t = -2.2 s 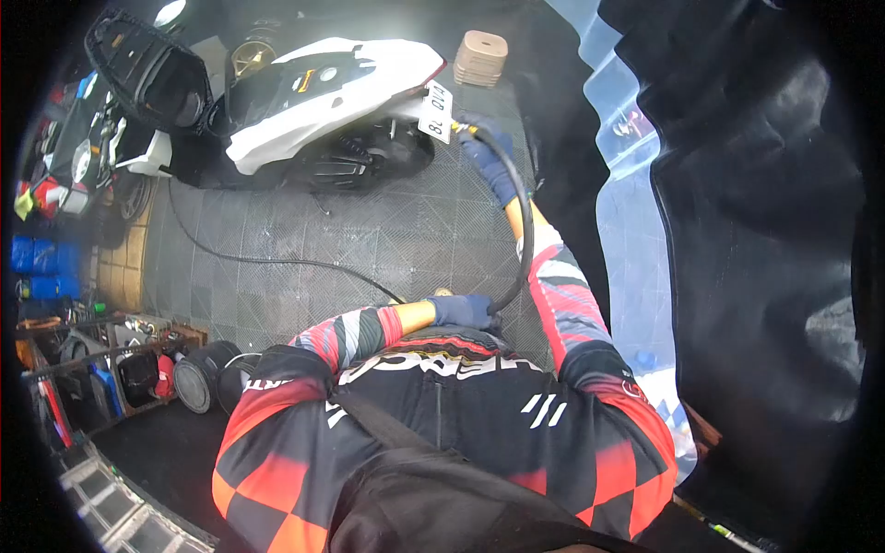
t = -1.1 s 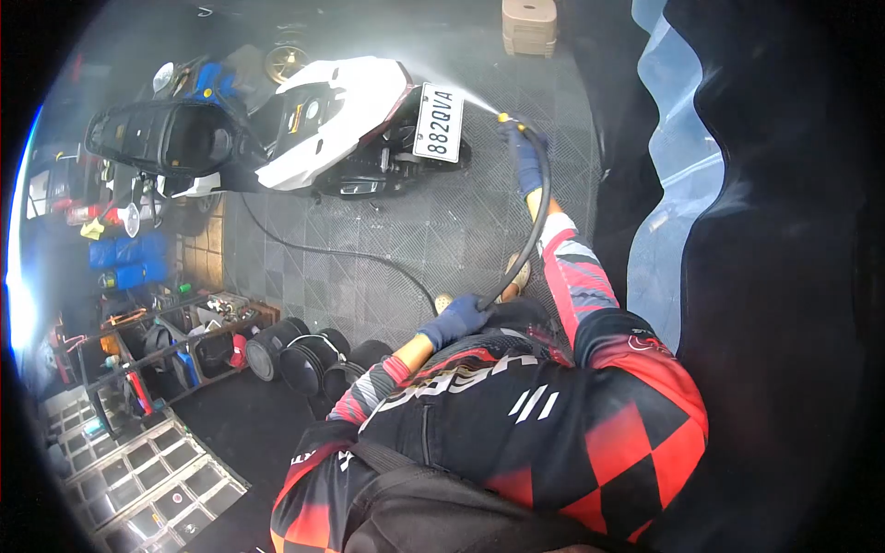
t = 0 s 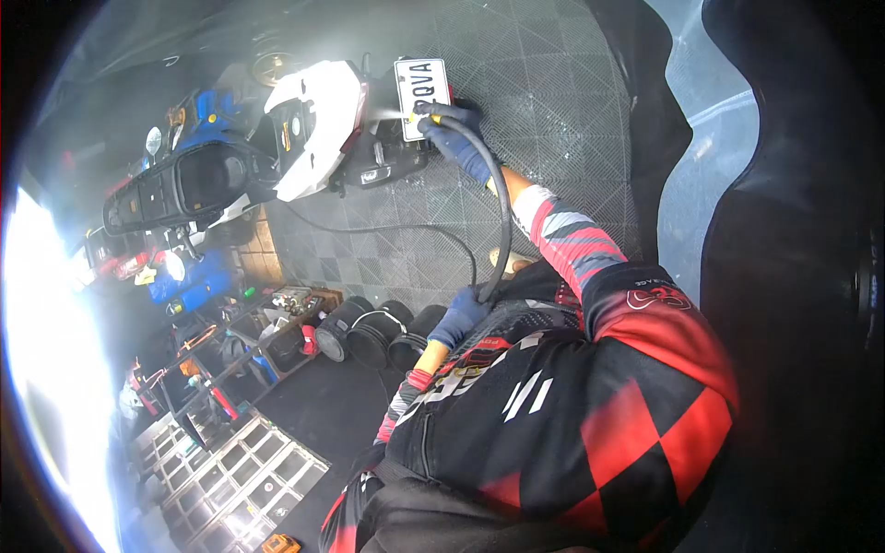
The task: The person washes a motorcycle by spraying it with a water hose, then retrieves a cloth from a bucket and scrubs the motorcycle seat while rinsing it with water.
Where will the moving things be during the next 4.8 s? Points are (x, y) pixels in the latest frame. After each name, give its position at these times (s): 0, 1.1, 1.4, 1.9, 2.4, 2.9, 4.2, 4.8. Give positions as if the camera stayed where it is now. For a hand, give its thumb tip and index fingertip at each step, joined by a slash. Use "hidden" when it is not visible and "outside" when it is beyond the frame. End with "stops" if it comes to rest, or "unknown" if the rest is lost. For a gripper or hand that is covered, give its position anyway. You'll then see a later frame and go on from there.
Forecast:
black water hose with yellow nozzle: (502, 191) (493, 70) (492, 45) (482, 55) (478, 77) (464, 66) (420, 79) (355, 46)
left hand: (493, 296)/(496, 286) (492, 178)/(495, 175) (497, 160)/(497, 157) (519, 151)/(518, 144) (521, 168)/(520, 159) (512, 127)/(517, 121) (523, 120)/(522, 112) (456, 78)/(455, 83)
right hand: (422, 120)/(419, 112) (383, 37)/(382, 39) (387, 26)/(380, 25) (380, 27)/(376, 26) (381, 46)/(380, 47) (378, 53)/(373, 52) (319, 47)/(316, 47) (270, 58)/(275, 63)

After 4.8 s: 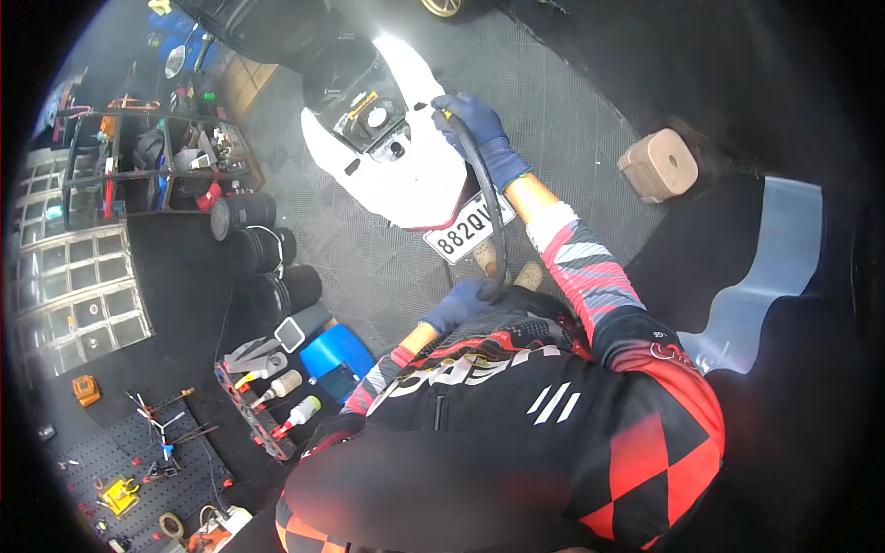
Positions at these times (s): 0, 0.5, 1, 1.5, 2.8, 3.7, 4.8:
black water hose with yellow nozzle: (489, 196) (458, 155) (415, 93) (544, 137) (577, 195) (584, 215) (549, 213)
left hand: (497, 298)/(493, 289) (469, 255)/(470, 258) (419, 194)/(433, 198) (519, 255)/(520, 249) (548, 273)/(545, 258) (552, 282)/(546, 270) (555, 278)/(548, 270)
right hand: (440, 100)/(436, 108) (398, 72)/(394, 71) (366, 12)/(373, 5) (464, 78)/(464, 72) (551, 123)/(549, 131) (555, 151)/(551, 158) (501, 151)/(499, 158)

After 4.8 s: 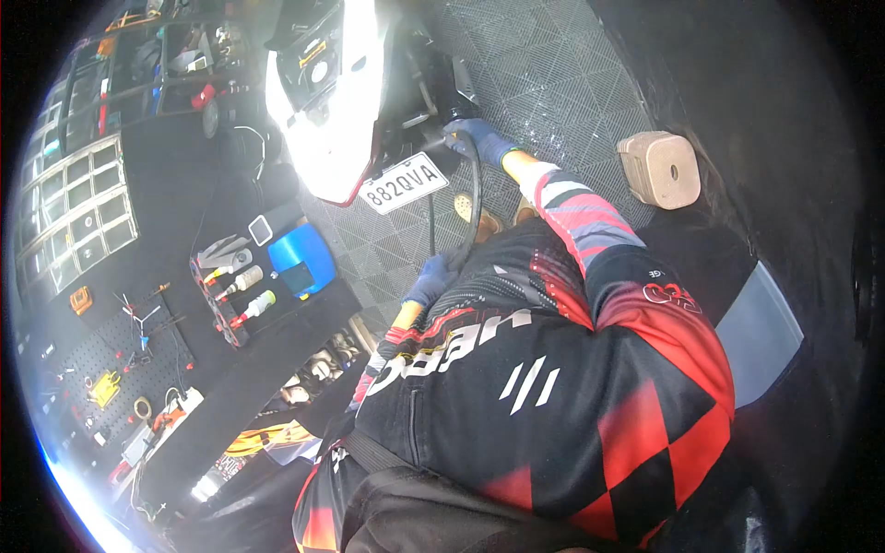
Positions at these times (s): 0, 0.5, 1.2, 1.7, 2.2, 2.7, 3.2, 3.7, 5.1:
black water hose with yellow nozzle: (477, 196) (481, 176) (462, 217) (458, 211) (467, 185) (454, 144) (477, 129) (303, 142) (246, 185)
left hand: (460, 263)/(460, 251) (459, 258)/(458, 241) (472, 270)/(467, 250) (472, 267)/(473, 249) (471, 264)/(468, 246) (456, 234)/(457, 227) (454, 222)/(454, 221) (340, 235)/(338, 218) (236, 209)/(236, 206)
right hand: (445, 119)/(442, 125) (444, 73)/(445, 82) (418, 164)/(409, 155) (422, 154)/(422, 148) (425, 116)/(415, 109) (424, 41)/(426, 49) (438, 42)/(438, 42) (205, 43)/(210, 26) (222, 96)/(226, 92)

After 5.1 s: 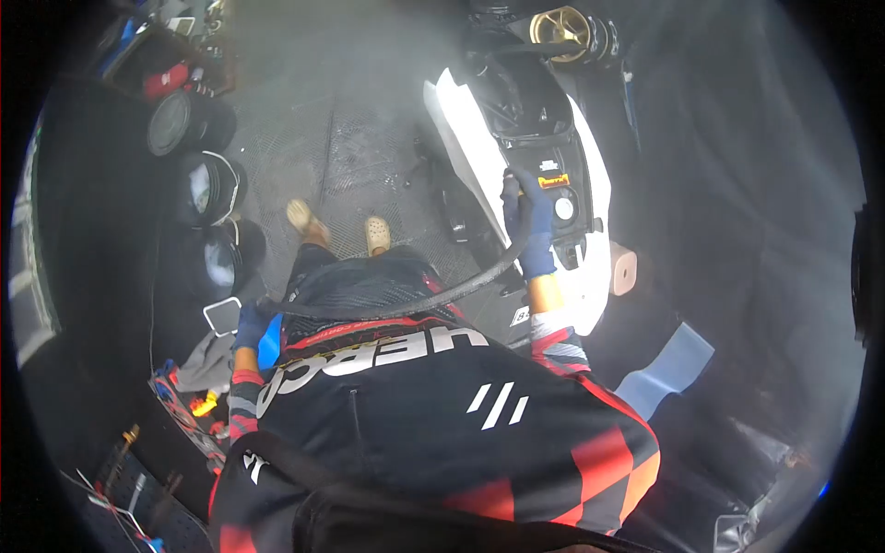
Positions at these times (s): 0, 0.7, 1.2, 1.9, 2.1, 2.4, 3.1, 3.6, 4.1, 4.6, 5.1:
black water hose with yellow nozzle: (429, 301) (304, 162) (231, 34) outside hidden hidden hidden hidden hidden hidden hidden
left hand: (266, 305)/(257, 297) (217, 102)/(213, 102) outside unknown
right hand: (506, 179)/(505, 174) (486, 216)/(495, 214) (406, 87)/(411, 90) (406, 0)/(414, 13) outside unknown

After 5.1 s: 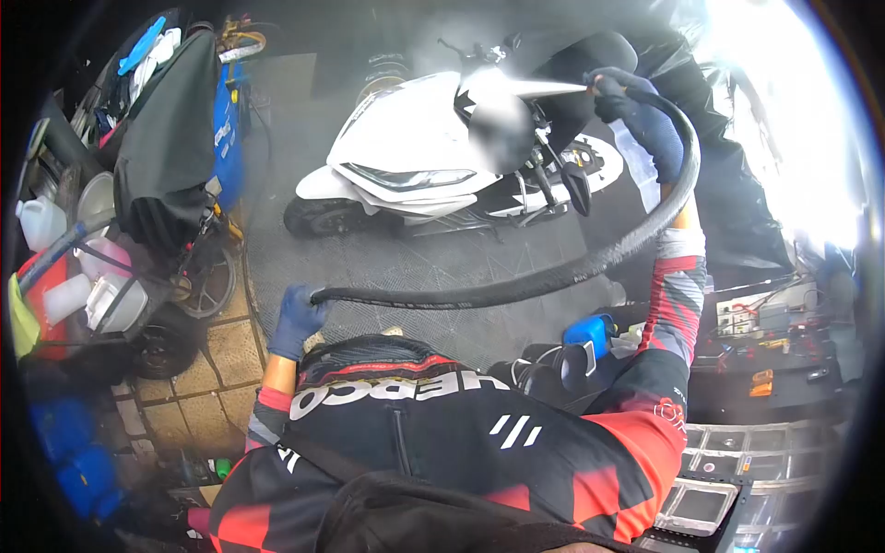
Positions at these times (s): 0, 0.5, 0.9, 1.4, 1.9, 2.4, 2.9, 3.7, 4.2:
black water hose with yellow nozzle: (553, 279) (535, 323) (508, 300) (493, 328) (413, 362) (367, 387) (356, 358) (323, 324) (350, 339)
left hand: (333, 292)/(326, 294) (323, 302)/(325, 294) (320, 312)/(326, 305) (318, 319)/(322, 314) (283, 328)/(283, 328) (267, 357)/(268, 356) (267, 355)/(269, 361) (256, 371)/(259, 375) (263, 370)/(264, 372)
right hand: (606, 76)/(596, 76) (554, 63)/(548, 73) (499, 81)/(499, 92) (410, 87)/(412, 95) (363, 193)/(361, 187) (394, 260)/(392, 253) (394, 262)/(393, 256) (367, 250)/(359, 238) (402, 246)/(394, 231)

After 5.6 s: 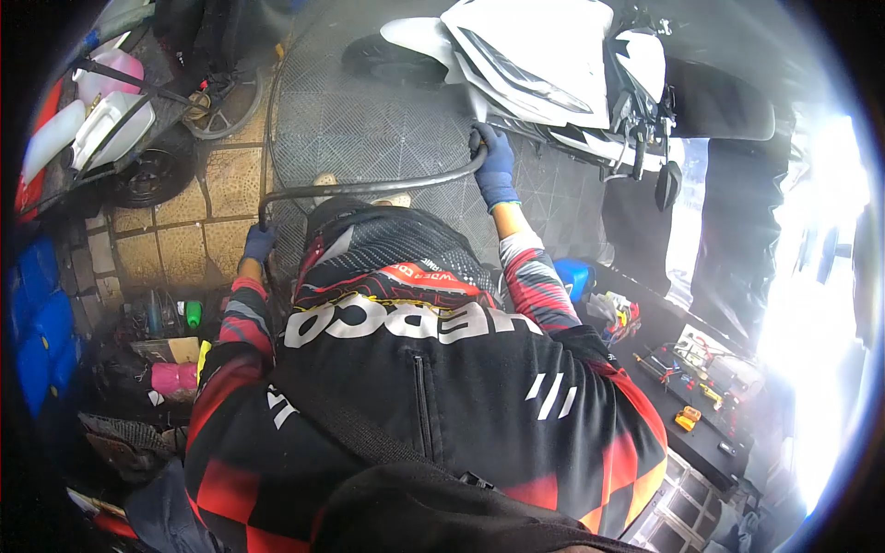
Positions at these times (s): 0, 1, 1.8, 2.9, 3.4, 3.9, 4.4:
black water hose with yellow nozzle: (380, 187) (363, 172) (347, 186) (332, 174) (343, 195) (330, 201) (323, 193)
left hand: (274, 221)/(273, 227) (264, 225)/(263, 229) (270, 269)/(261, 258) (273, 282)/(264, 275) (283, 299)/(272, 294) (256, 296)/(244, 290) (257, 281)/(243, 273)
right hand: (475, 138)/(475, 120) (475, 134)/(472, 125) (450, 118)/(452, 116) (438, 121)/(441, 120) (450, 120)/(452, 121) (435, 126)/(435, 121) (441, 124)/(443, 120)

